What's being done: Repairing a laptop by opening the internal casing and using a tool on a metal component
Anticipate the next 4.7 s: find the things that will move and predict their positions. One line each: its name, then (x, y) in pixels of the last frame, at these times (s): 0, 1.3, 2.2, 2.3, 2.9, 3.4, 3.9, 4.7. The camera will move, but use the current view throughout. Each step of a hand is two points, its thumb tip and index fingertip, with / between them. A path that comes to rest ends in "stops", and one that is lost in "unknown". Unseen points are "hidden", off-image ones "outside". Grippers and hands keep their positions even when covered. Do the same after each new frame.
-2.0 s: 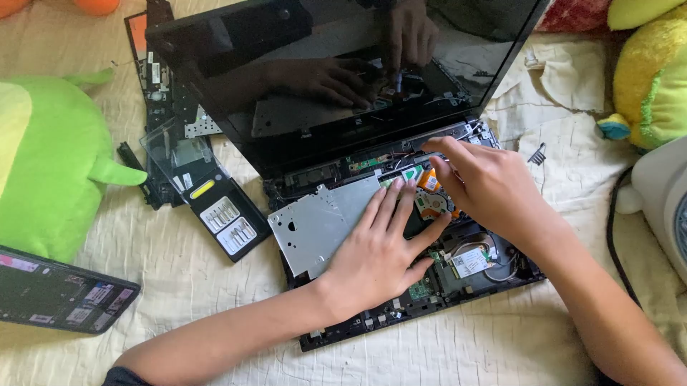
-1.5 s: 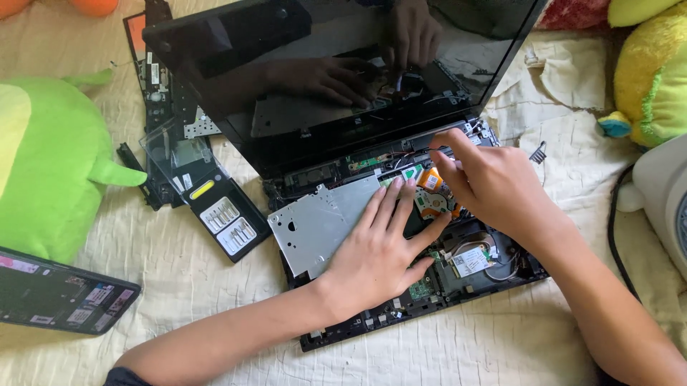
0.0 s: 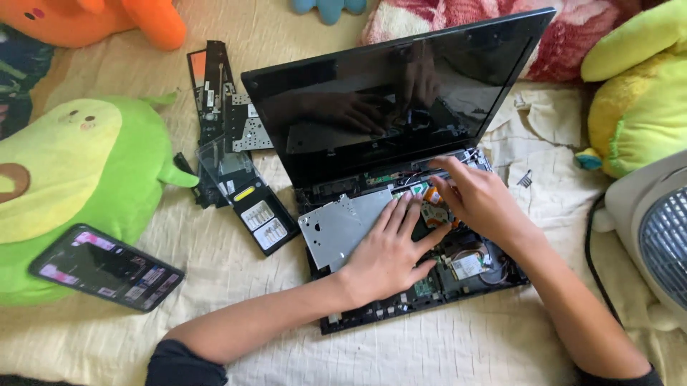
small silver precision screwdriver: (447, 178) (432, 174) (436, 179) (437, 178) (451, 174) (462, 166) (460, 165) (455, 161)
left hand: (437, 261)/(449, 226) (429, 261)/(443, 224) (428, 263)/(444, 225) (428, 261)/(443, 225) (429, 260)/(445, 222) (429, 259)/(444, 221) (428, 259)/(443, 220) (428, 207)/(417, 196)
right hand: (433, 180)/(426, 164) (424, 174)/(414, 160) (425, 178)/(422, 164) (428, 179)/(427, 172) (441, 174)/(430, 156) (450, 166)/(441, 147) (447, 164)/(441, 148) (450, 166)/(447, 158)

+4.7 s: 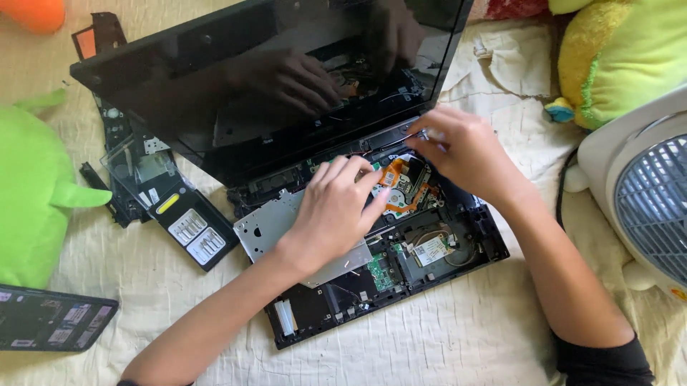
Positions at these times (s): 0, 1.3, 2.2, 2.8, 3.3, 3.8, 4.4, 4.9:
small silver precision screwdriver: (420, 135) (419, 152) (436, 133) (462, 109) (444, 154) (453, 150) stops
left hand: (390, 194)/(380, 179) (381, 192)/(384, 159) (381, 194)/(385, 159) (381, 201)/(385, 156) (370, 200)/(383, 147) (380, 197)/(391, 151) stops
right hand: (415, 142)/(411, 132) (409, 157)/(406, 152) (434, 136)/(414, 127) (450, 93)/(437, 114) (422, 168)/(430, 164) (436, 158)/(447, 159) (432, 158)/(445, 160) (434, 159)/(441, 159)

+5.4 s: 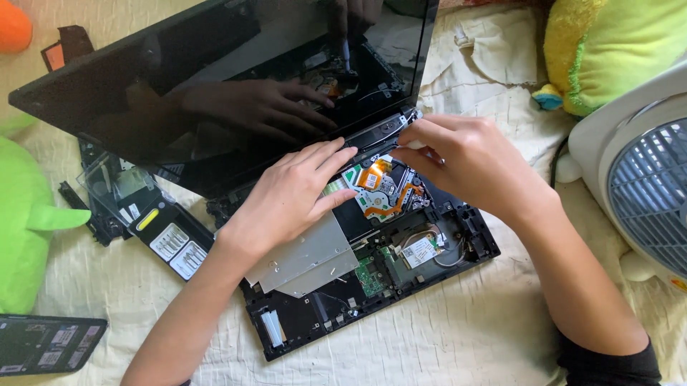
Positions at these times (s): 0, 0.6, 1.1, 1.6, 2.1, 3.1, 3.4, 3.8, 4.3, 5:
small silver precision screwdriver: (425, 151) (374, 161) (356, 167) (369, 166) (369, 171) stops
left hand: (353, 195)/(353, 148) (347, 191)/(345, 149) (361, 192)/(344, 156) (365, 196)/(343, 155) (368, 194)/(345, 155) stops
right hand: (398, 153)/(404, 147) (366, 172)/(375, 165) (360, 167)/(358, 167) (363, 168)/(355, 161) (359, 168)/(350, 152) stops

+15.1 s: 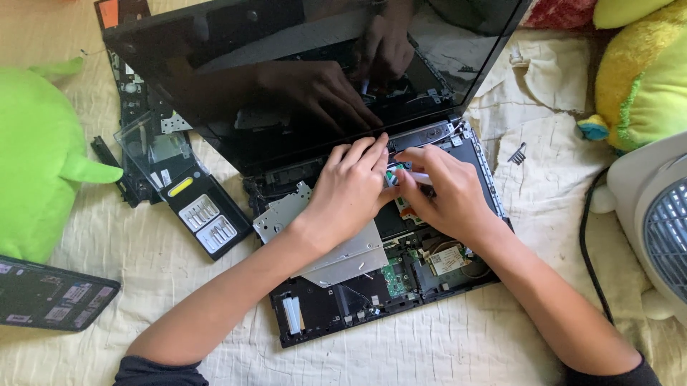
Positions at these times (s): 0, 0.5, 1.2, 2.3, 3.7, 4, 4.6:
small silver precision screwdriver: (418, 177) (418, 177) (419, 178) (418, 170) (419, 167) (443, 154) (463, 203)
thin perforated silver metal plate: (282, 217) (282, 217) (282, 217) (298, 227) (289, 116) (290, 164) (354, 226)
left hand: (407, 190)/(386, 151) (406, 192)/(386, 152) (403, 191)/(385, 150) (285, 195)/(273, 189) (195, 73)/(207, 77) (204, 125)/(200, 138) (296, 242)/(275, 213)
right hand: (399, 172)/(395, 156) (402, 171)/(398, 156) (403, 169)/(395, 152) (409, 167)/(400, 151) (407, 169)/(403, 151) (424, 160)/(433, 146) (420, 227)/(421, 179)

